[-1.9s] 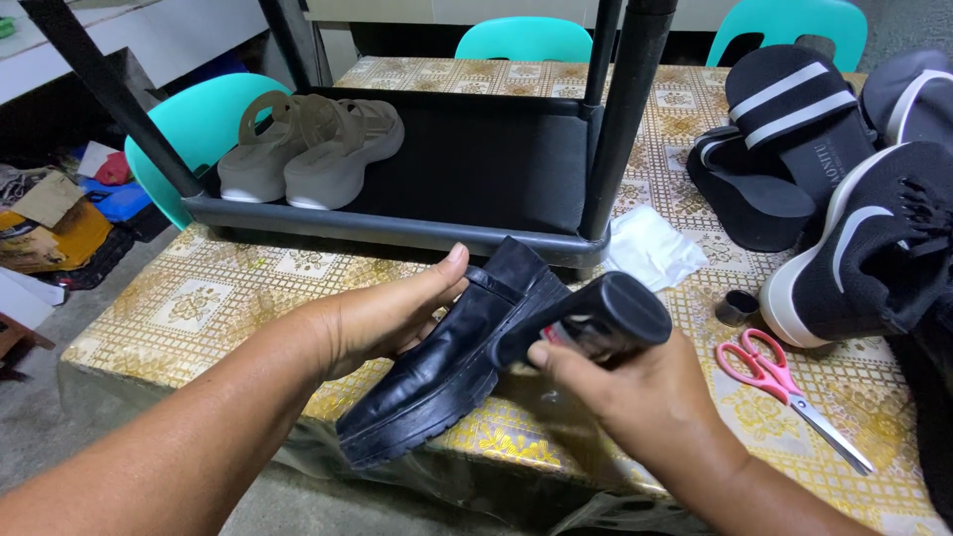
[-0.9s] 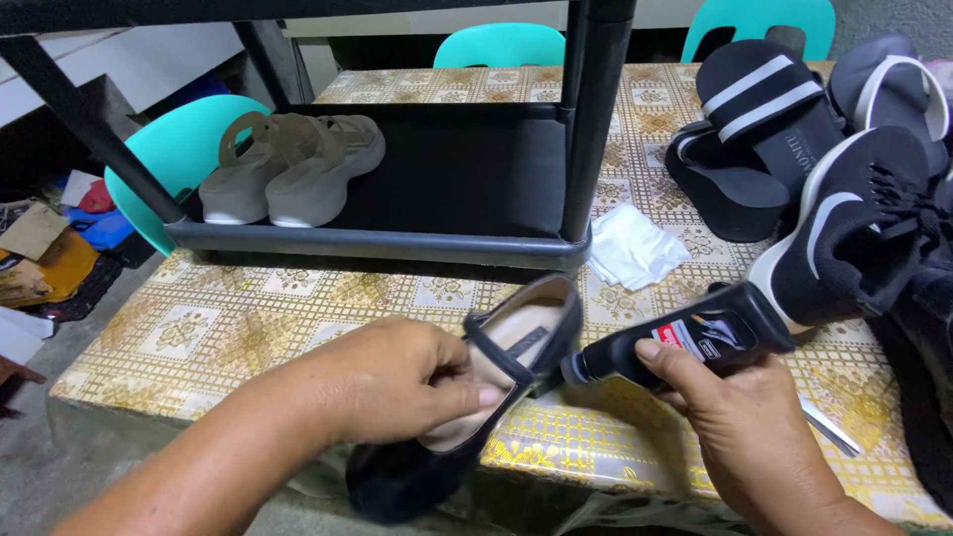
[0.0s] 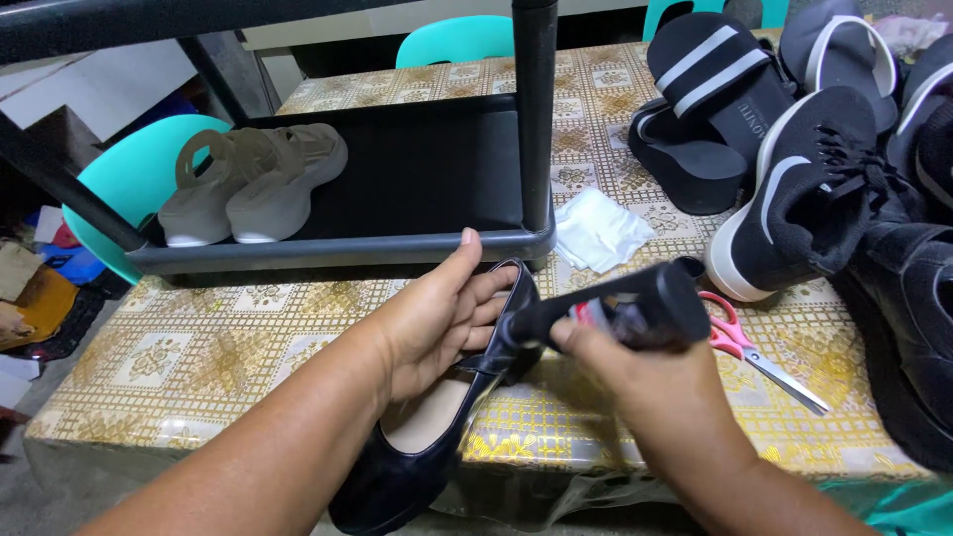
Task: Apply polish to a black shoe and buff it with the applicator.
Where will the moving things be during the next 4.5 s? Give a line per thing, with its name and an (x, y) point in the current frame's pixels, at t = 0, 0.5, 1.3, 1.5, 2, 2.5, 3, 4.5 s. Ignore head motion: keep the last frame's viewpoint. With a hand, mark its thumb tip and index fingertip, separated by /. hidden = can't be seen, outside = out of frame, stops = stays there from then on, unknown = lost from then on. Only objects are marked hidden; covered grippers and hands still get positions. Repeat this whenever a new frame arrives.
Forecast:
black Mary Jane shoe with buckle strap: (447, 402) (451, 402) (454, 399) (455, 406) (464, 405) (463, 407) (473, 406) (443, 393)
black shoe polish applicator bottle: (614, 313) (633, 281) (642, 264) (645, 298) (650, 297) (649, 289) (651, 336) (634, 398)
left hand: (469, 232)/(519, 277) (466, 226)/(518, 279) (469, 225)/(510, 276) (476, 229)/(510, 293) (459, 255)/(520, 346) (457, 257)/(521, 349) (528, 322)/(530, 376) (427, 343)/(448, 357)
right hand: (569, 329)/(586, 319) (579, 297)/(596, 287) (608, 270)/(615, 265) (622, 300)/(618, 307) (618, 306)/(622, 310) (628, 293)/(630, 291) (625, 339)/(626, 344) (606, 399)/(606, 390)

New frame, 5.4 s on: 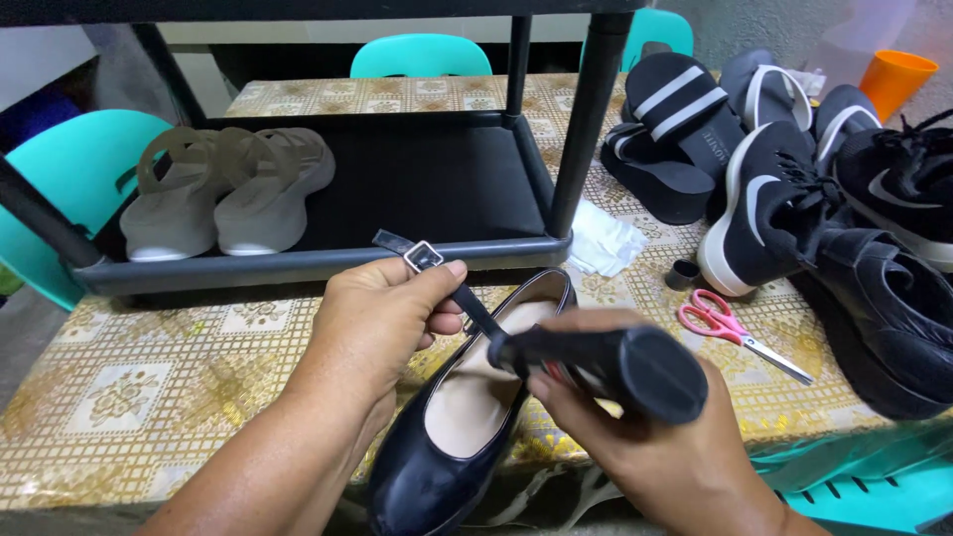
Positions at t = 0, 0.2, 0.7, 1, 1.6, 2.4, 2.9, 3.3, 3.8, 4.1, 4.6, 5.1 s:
black Mary Jane shoe with buckle strap: (469, 402) (472, 406) (460, 421) (459, 421) (463, 417) (478, 408) (472, 405) (467, 408) (475, 416) (478, 413) (476, 409) (472, 400)
black shoe polish applicator bottle: (603, 365) (622, 391) (569, 331) (567, 317) (591, 351) (664, 350) (645, 350) (681, 252) (694, 237) (707, 239) (703, 239) (732, 249)
left hand: (456, 268)/(459, 294) (440, 283)/(446, 306) (405, 283)/(414, 303) (401, 283)/(412, 300) (402, 287)/(417, 300) (383, 296)/(392, 309) (378, 301)/(392, 321) (458, 280)/(458, 296) (540, 321)/(539, 329) (553, 329)/(550, 334) (558, 336)/(551, 338) (546, 316)/(546, 325)
right hand: (535, 393)/(548, 340) (559, 418)/(568, 370) (506, 364)/(518, 310) (496, 350)/(508, 299) (534, 383)/(546, 330) (622, 359)/(635, 354) (611, 351)/(615, 351) (639, 250)/(654, 243) (623, 259)/(644, 233) (641, 263)/(660, 240) (638, 267)/(657, 248) (661, 271)/(681, 248)

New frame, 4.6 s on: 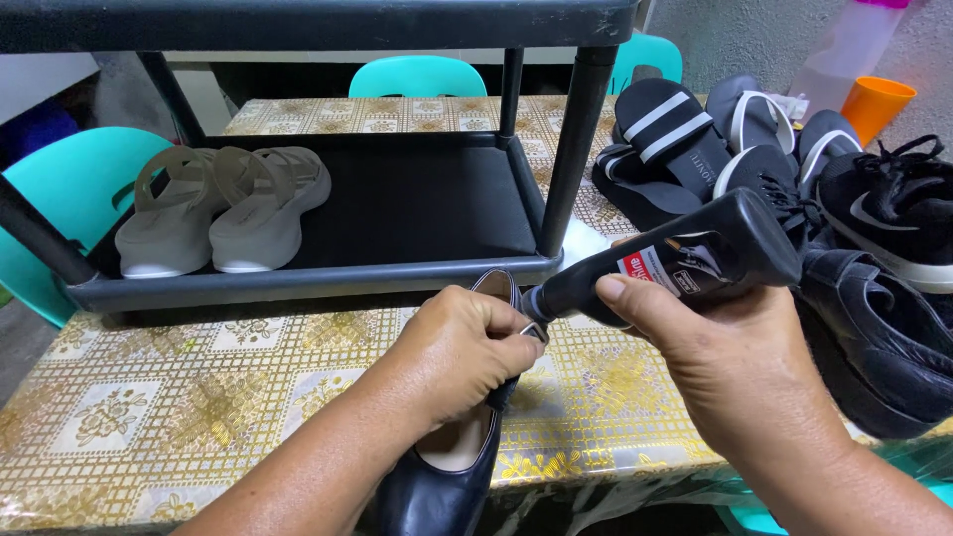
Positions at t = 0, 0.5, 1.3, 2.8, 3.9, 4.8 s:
black Mary Jane shoe with buckle strap: (459, 424) (455, 415) (460, 405) (556, 318) (431, 320) (416, 311)
black shoe polish applicator bottle: (673, 259) (701, 269) (708, 251) (730, 229) (579, 226) (572, 227)
left hand: (539, 352)/(533, 354) (527, 332)/(528, 341) (470, 310)/(470, 320) (442, 129)/(547, 199) (220, 142)/(421, 191) (196, 145)/(400, 190)
right hand: (612, 285)/(631, 267) (634, 289)/(654, 267) (664, 262)/(675, 256) (659, 259)/(673, 217) (494, 259)/(518, 187) (503, 249)/(518, 176)

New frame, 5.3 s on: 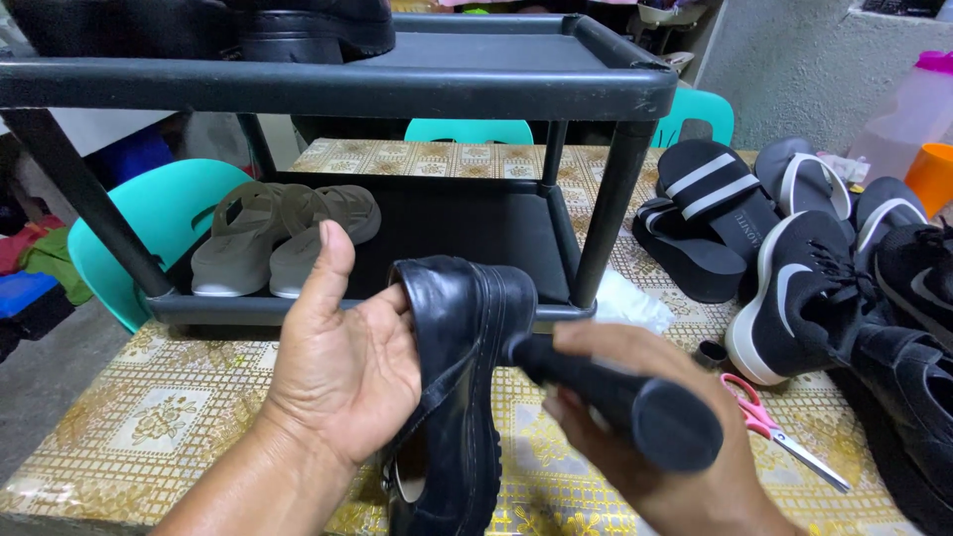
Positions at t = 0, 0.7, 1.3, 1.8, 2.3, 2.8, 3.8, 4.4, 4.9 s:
black Mary Jane shoe with buckle strap: (454, 390) (481, 348) (464, 345) (466, 351) (460, 351) (462, 354) (469, 357) (479, 351) (455, 354)
black shoe polish applicator bottle: (614, 392) (633, 329) (598, 478) (573, 403) (600, 338) (617, 297) (640, 382) (610, 336) (565, 395)
left hand: (318, 220)/(464, 268) (315, 217)/(465, 243) (295, 223)/(436, 244) (304, 224)/(440, 248) (298, 226)/(437, 250) (317, 239)/(440, 252) (367, 266)/(425, 261) (393, 255)/(443, 250) (357, 264)/(408, 255)
right hand: (552, 409)/(565, 345) (560, 330)/(588, 268) (557, 495)/(552, 435) (525, 417)/(525, 351) (534, 347)/(546, 276) (545, 306)/(565, 240) (569, 394)/(581, 325) (543, 349)/(554, 269) (511, 414)/(514, 344)

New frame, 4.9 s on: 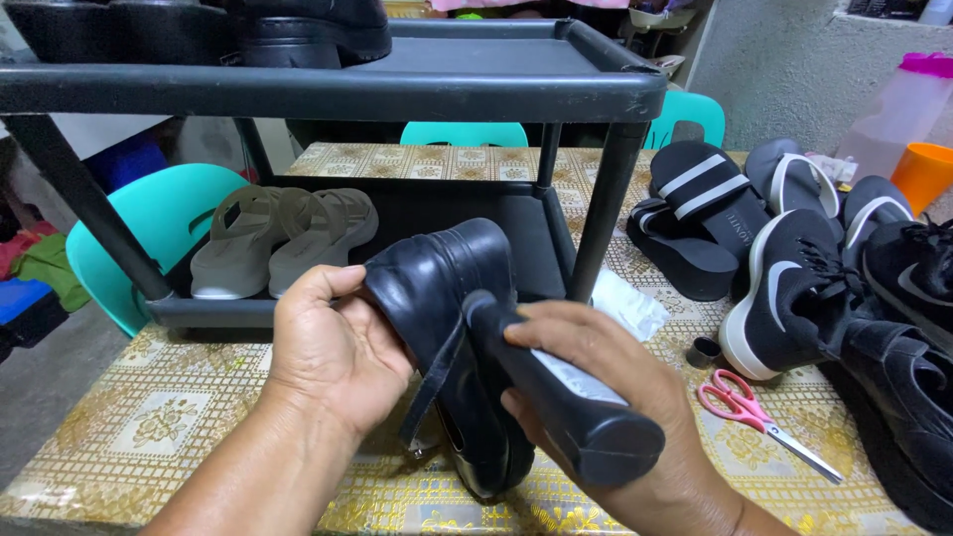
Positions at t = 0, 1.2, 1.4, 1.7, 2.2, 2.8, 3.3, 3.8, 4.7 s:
black Mary Jane shoe with buckle strap: (454, 350) (438, 352) (436, 352) (437, 351) (436, 351) (434, 352) (439, 353) (446, 343) (508, 444)
black shoe polish applicator bottle: (563, 387) (607, 430) (614, 446) (553, 396) (558, 447) (590, 497) (590, 393) (655, 449) (731, 415)
left hand: (357, 262)/(407, 253) (316, 277)/(385, 266) (314, 284)/(382, 267) (323, 276)/(385, 264) (321, 272)/(387, 266) (312, 276)/(379, 270) (315, 275)/(384, 271) (362, 244)/(404, 248) (584, 399)/(549, 427)
right hand: (510, 407)/(512, 337) (564, 459)/(578, 403) (569, 476)/(581, 424) (508, 417)/(512, 360) (534, 476)/(517, 403) (568, 520)/(547, 456) (545, 419)/(554, 367) (612, 465)/(624, 422) (723, 400)/(712, 404)

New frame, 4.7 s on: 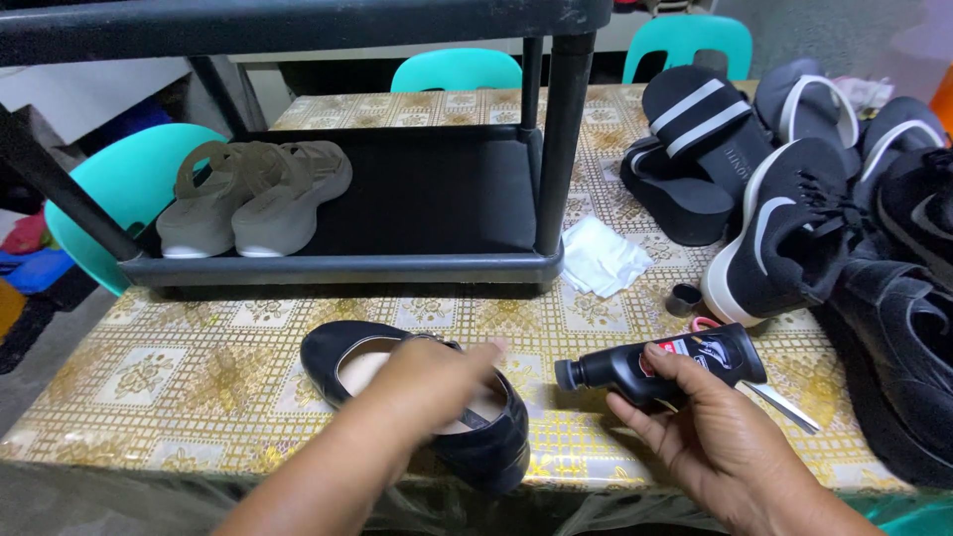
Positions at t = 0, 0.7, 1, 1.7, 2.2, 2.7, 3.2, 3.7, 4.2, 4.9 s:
black Mary Jane shoe with buckle strap: (424, 399) (458, 391) (473, 417) (455, 414) (460, 412) (461, 415) (437, 418) (456, 416) (475, 421) (475, 424)
black shoe polish applicator bottle: (667, 368) (659, 317) (669, 328) (449, 288) (526, 356) (423, 286) (610, 443) (569, 397) (643, 423) (619, 420)
left hand: (503, 352)/(476, 382) (426, 366)/(425, 346) (447, 413)/(461, 396) (449, 412)/(460, 399) (437, 429)/(452, 411) (440, 427)/(455, 406) (432, 427)/(449, 407) (466, 425)/(468, 411) (482, 428)/(487, 415) (484, 431)/(487, 412)
right hand: (659, 353)/(649, 357) (652, 314)/(648, 316) (632, 359)/(645, 331) (405, 329)/(424, 307) (475, 394)/(492, 352) (377, 324)/(395, 287) (553, 479)/(577, 420) (513, 437)/(530, 385) (590, 458)/(595, 400) (571, 456)/(576, 405)

